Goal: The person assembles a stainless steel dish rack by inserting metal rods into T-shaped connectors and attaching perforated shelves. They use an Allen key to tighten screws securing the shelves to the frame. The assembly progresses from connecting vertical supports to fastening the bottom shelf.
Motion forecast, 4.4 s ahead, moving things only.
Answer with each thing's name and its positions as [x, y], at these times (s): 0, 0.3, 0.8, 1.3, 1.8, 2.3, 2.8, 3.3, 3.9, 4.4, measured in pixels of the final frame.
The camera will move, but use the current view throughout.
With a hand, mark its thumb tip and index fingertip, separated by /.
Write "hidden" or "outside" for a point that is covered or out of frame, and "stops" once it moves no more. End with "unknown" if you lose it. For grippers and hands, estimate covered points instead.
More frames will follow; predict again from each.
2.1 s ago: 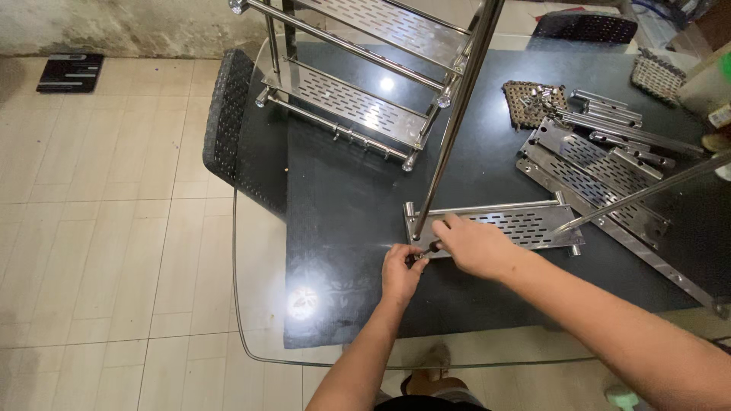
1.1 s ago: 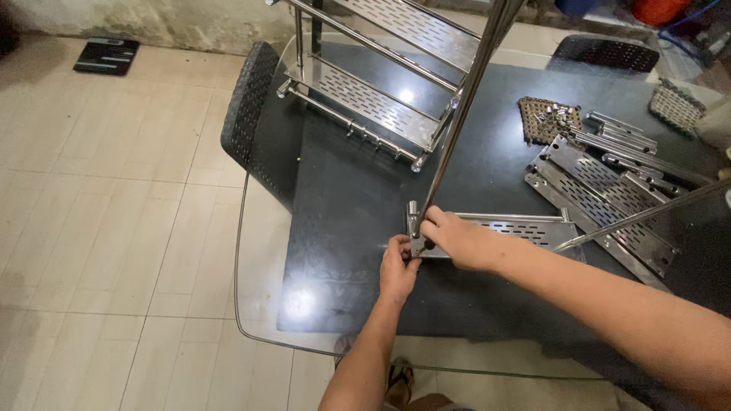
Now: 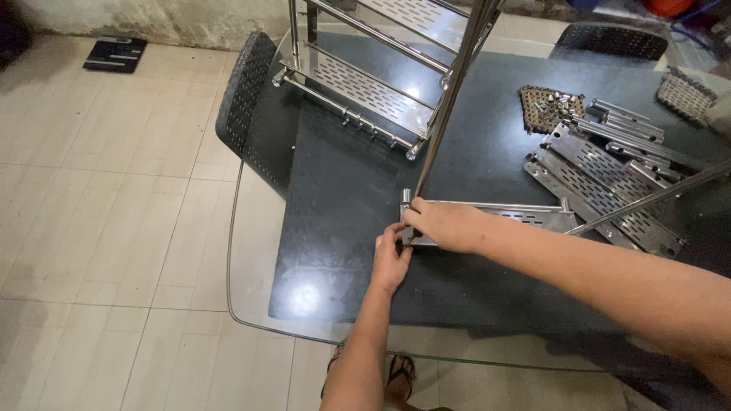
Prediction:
perforated steel shelf with two upright rods: [496, 219] [494, 223] [496, 229] [497, 230] [495, 233] [490, 236] [473, 239] [436, 239] stops
black-handled screwdriver: [416, 233] [413, 232] [414, 231] [421, 238] [418, 237] [415, 238] [483, 210] [598, 244] [601, 178] [608, 189]
left hand: [408, 248]/[400, 222] [412, 254]/[403, 223] [413, 261]/[402, 224] [412, 263]/[401, 227] [411, 263]/[400, 229] [409, 263]/[399, 230] [407, 262]/[396, 233] [538, 211]/[534, 199] [558, 123]/[558, 123] [561, 119]/[565, 113]
right hand: [428, 231]/[411, 219] [428, 234]/[405, 216] [421, 231]/[410, 218] [429, 242]/[439, 238] [429, 243]/[437, 236] [424, 244]/[432, 241] [489, 220]/[490, 212] [583, 244]/[582, 254] [591, 178]/[582, 175] [597, 189]/[588, 185]

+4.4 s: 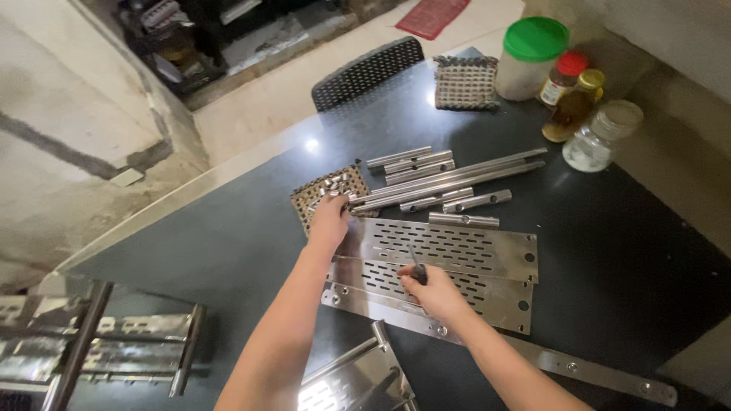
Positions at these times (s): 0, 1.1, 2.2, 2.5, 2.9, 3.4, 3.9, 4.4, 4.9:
perforated steel shelf with two upright rods: [345, 393] [345, 393] [345, 393] [345, 393] [345, 393] [345, 393] [311, 377] [311, 375] [307, 380]
black-handled screwdriver: [419, 272] outside outside [452, 392] [424, 359] stops
small steel screw: hidden outside outside [419, 403] [404, 381] [399, 386] stops
left hand: [343, 210]/[345, 199] outside outside [382, 410]/[388, 400] outside/[388, 395] [399, 410]/[395, 393] [392, 409]/[396, 401] [403, 399]/[399, 387] [389, 397]/[387, 388]
right hand: [404, 283]/[398, 277] outside outside [425, 393]/[423, 396] [404, 370]/[405, 378] stops

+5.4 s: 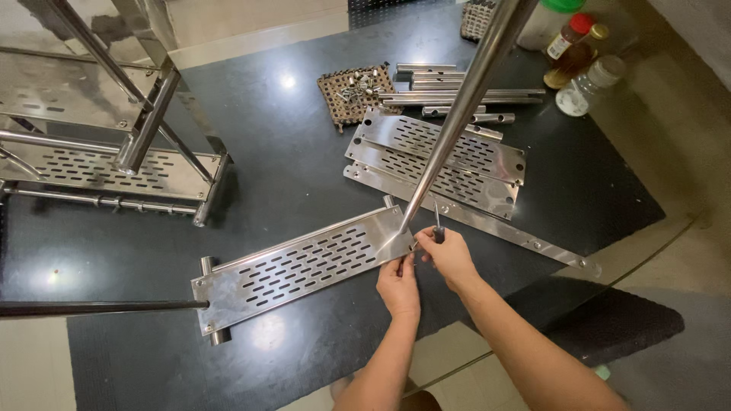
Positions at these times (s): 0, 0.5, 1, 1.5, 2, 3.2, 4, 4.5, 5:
black-handled screwdriver: [439, 233] [428, 241] [425, 240] [420, 237] [445, 234] [420, 237] [447, 246] [438, 249] [424, 258]
left hand: [409, 256]/[403, 253] [410, 255]/[405, 253] [416, 262]/[413, 268] [411, 259]/[403, 253] [411, 264]/[401, 247] [420, 263]/[406, 262] stops
right hand: [419, 236]/[419, 239] [413, 245]/[416, 244] [413, 248]/[419, 250] [410, 246]/[416, 250] [445, 246]/[443, 230] [409, 249]/[416, 250] [461, 251]/[454, 240] [460, 249]/[446, 245] [433, 254]/[422, 246]

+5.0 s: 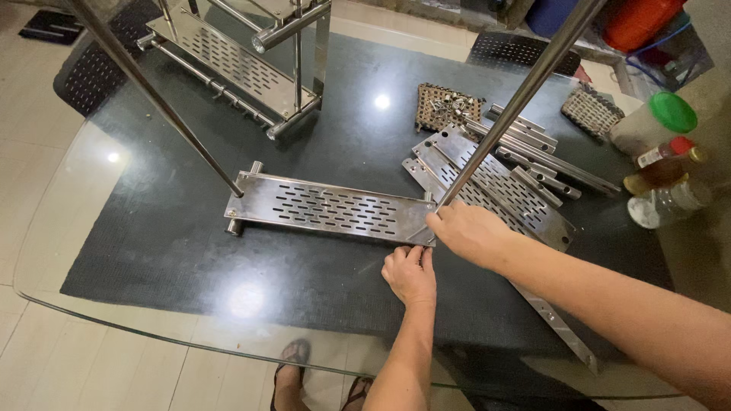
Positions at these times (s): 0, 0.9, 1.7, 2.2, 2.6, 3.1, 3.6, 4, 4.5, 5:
right hand: [449, 236]/[442, 225] [460, 234]/[439, 219] [451, 232]/[437, 217] [454, 238]/[448, 226] [449, 239]/[441, 226] [451, 240]/[440, 226] [452, 245]/[449, 238] [452, 249]/[444, 238] [450, 248]/[451, 242] [454, 252]/[440, 230]

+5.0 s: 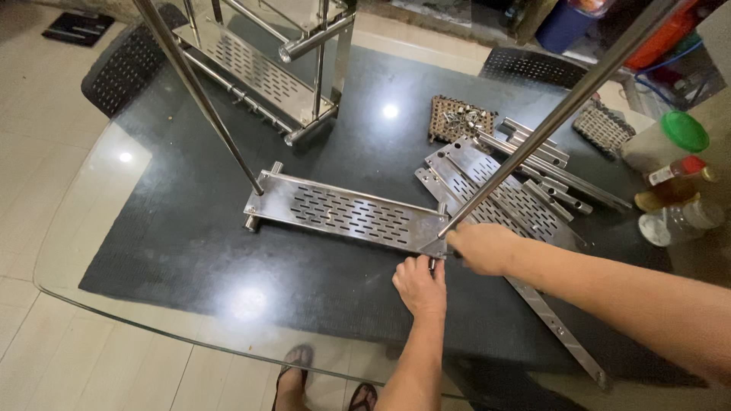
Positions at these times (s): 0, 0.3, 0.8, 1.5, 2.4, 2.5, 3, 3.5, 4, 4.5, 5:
black-handled screwdriver: [452, 250] [457, 258] [464, 249] [452, 251] [454, 252] [458, 252] [454, 251] [475, 262] [452, 259] [446, 252] [441, 252]
right hand: [465, 263]/[451, 240] [470, 266]/[470, 258] [478, 259]/[478, 252] [469, 263]/[470, 257] [457, 253]/[461, 235] [468, 262]/[455, 236] [454, 251]/[470, 246] [479, 272]/[481, 261] [471, 268]/[463, 262] [442, 244]/[453, 244] [452, 254]/[456, 251]

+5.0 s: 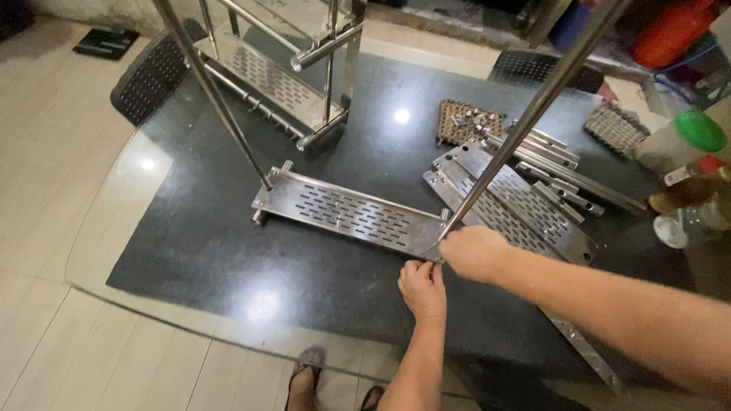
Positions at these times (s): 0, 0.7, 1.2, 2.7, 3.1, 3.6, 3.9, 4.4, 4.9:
perforated steel shelf with two upright rods: [351, 216] [350, 221] [359, 223] [356, 241] [336, 222] [316, 213] stops
black-handled screwdriver: [444, 255] [446, 253] [535, 275] [390, 247] [362, 229] [435, 230] [446, 215] [446, 239] [453, 229]
left hand: [437, 265]/[432, 267] [438, 269]/[431, 267] [403, 249]/[380, 239] [319, 247]/[328, 241] [291, 216]/[307, 205] [202, 181]/[198, 175] [397, 241]/[394, 237] [477, 141]/[475, 144] [491, 132]/[494, 130]
right hand: [455, 256]/[459, 253] [452, 258]/[448, 248] [535, 278]/[529, 267] [370, 252]/[375, 247] [343, 238]/[347, 237] [427, 235]/[442, 241] [441, 219]/[452, 223] [440, 241]/[451, 236] [446, 233]/[456, 228]

